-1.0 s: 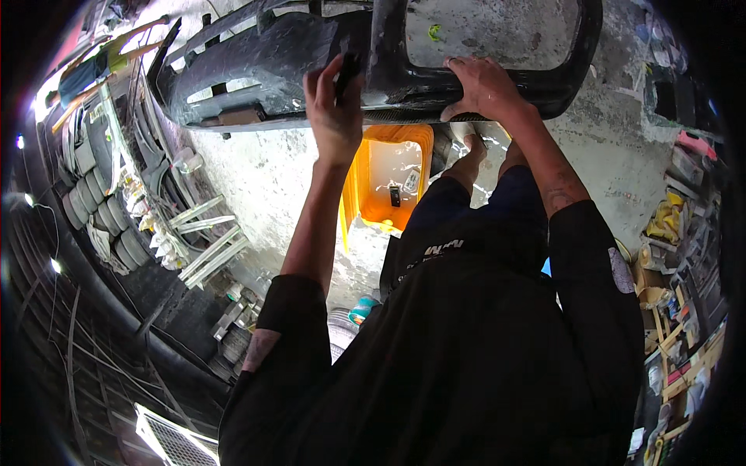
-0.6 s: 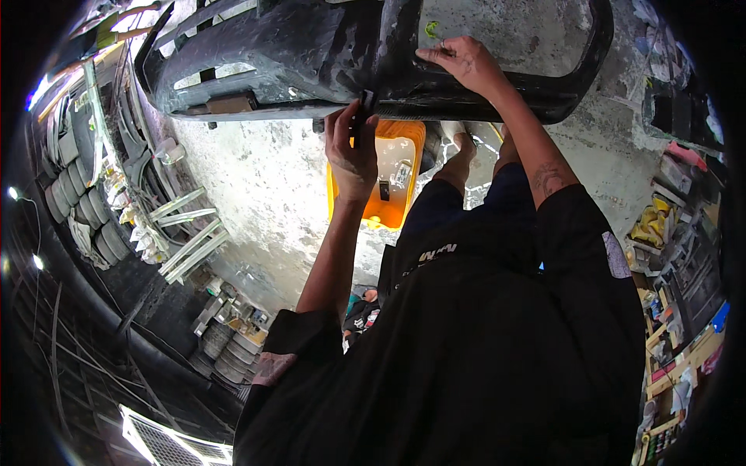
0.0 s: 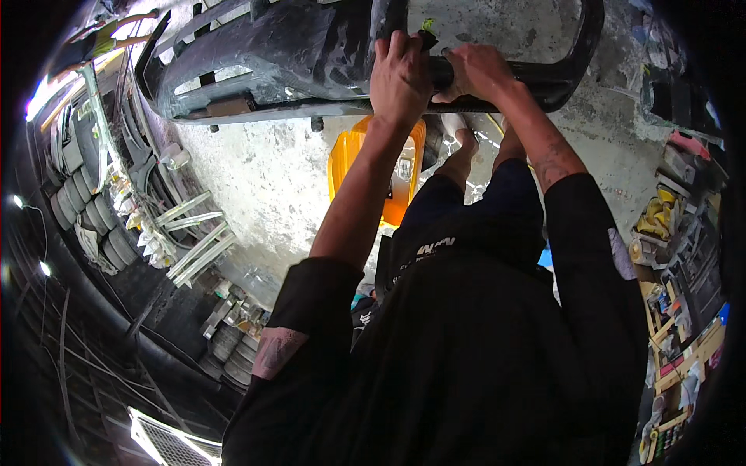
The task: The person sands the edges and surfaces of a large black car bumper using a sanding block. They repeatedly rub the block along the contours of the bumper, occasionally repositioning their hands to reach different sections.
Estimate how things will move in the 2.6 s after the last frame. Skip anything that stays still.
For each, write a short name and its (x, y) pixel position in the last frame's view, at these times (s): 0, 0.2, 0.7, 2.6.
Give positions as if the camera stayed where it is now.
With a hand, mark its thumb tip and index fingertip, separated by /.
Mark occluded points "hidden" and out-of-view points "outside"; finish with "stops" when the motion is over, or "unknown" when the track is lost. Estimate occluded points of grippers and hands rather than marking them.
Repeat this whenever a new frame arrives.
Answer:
black sanding block: (422, 43) (419, 56) (395, 96) (450, 135)
left hand: (419, 70)/(421, 59) (423, 74)/(430, 62) (401, 104)/(397, 85) (457, 133)/(442, 120)
right hand: (440, 100)/(452, 65) (444, 101)/(458, 67) (442, 100)/(455, 64) (433, 47)/(435, 56)

